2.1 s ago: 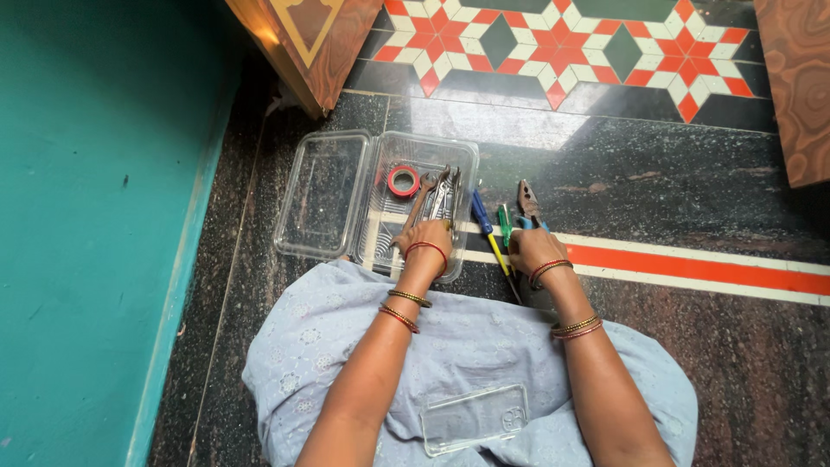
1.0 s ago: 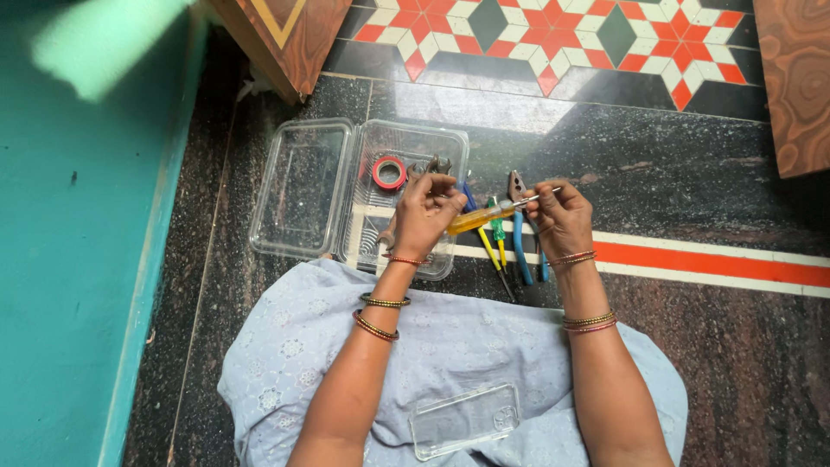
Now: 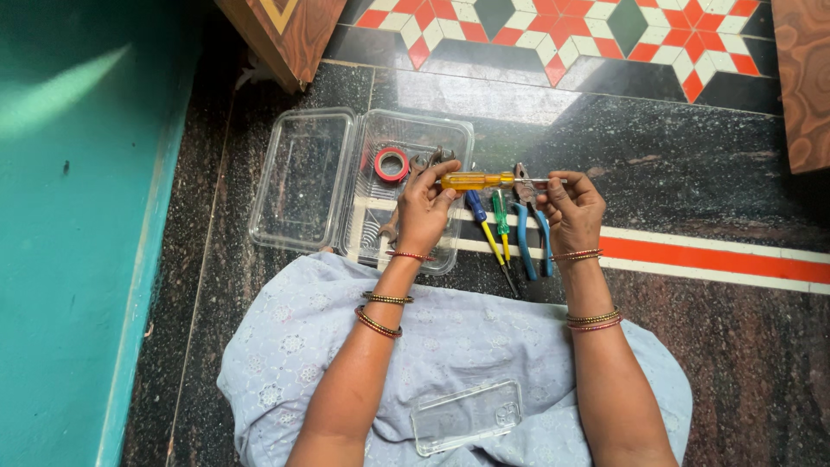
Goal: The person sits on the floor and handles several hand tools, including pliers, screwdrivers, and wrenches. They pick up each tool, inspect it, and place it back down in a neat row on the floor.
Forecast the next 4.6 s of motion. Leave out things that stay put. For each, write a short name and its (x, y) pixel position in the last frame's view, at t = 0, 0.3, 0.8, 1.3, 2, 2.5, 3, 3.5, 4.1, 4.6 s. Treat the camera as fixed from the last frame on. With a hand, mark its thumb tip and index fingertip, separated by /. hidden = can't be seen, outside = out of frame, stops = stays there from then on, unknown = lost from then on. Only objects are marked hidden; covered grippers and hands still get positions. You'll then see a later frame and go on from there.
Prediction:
left hand: (453, 191)/(455, 163) (452, 191)/(455, 163) (450, 191)/(454, 163) (449, 190)/(454, 163) (453, 187)/(455, 164) (461, 182)/(462, 184) (458, 181)/(459, 193) (450, 175)/(456, 204) (451, 175)/(460, 201) (451, 177)/(461, 199)
right hand: (552, 179)/(552, 178) (552, 179)/(552, 178) (552, 178)/(550, 179) (552, 178)/(550, 179) (557, 177)/(556, 186) (566, 175)/(562, 198) stops

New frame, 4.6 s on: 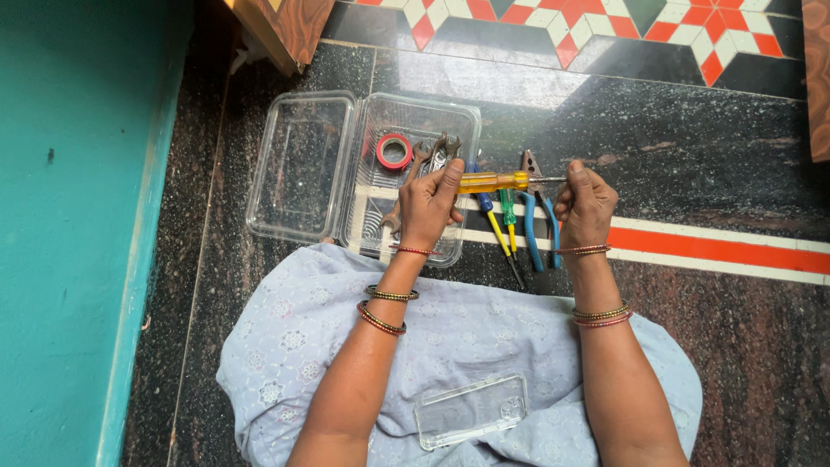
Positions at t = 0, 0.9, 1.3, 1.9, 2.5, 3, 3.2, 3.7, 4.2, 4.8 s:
yellow-handled screwdriver: (508, 180) (508, 181) (508, 181) (539, 202) (524, 208) (520, 226) (520, 227) (524, 227) (526, 228) (527, 249)
dark ring wrench: hidden hidden hidden hidden hidden hidden hidden (453, 177) (433, 173) (530, 204)
left hand: (457, 163)/(467, 186) (457, 163)/(464, 192) (457, 162)/(464, 193) (531, 233)/(501, 231) (451, 179)/(442, 178) (442, 179)/(431, 172) (439, 184)/(427, 170) (426, 210)/(417, 198) (430, 189)/(424, 192) (517, 214)/(519, 246)
right hand: (578, 163)/(568, 189) (577, 164)/(569, 191) (577, 164)/(569, 191) (541, 193)/(530, 175) (513, 220)/(537, 197) (516, 222)/(527, 210) (517, 224)/(525, 208) (513, 220)/(525, 212) (510, 216)/(525, 210) (548, 188)/(527, 187)

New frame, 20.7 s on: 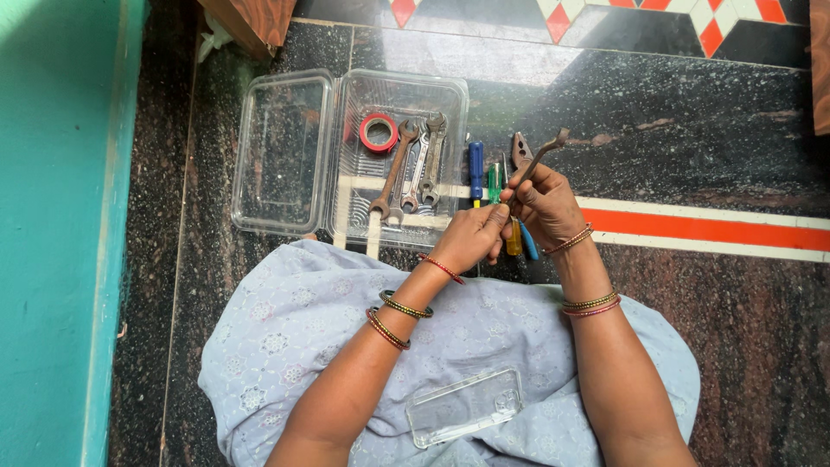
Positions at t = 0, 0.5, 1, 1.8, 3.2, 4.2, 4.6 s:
dark ring wrench: (514, 193) (514, 192) (513, 193) (513, 192) (558, 189) (547, 205) (549, 206)
right hand: (525, 184)/(517, 181) (524, 184)/(516, 181) (523, 184)/(516, 181) (521, 182)/(515, 179) (549, 202)/(561, 196) (547, 206)/(546, 202) (541, 210)/(538, 206)

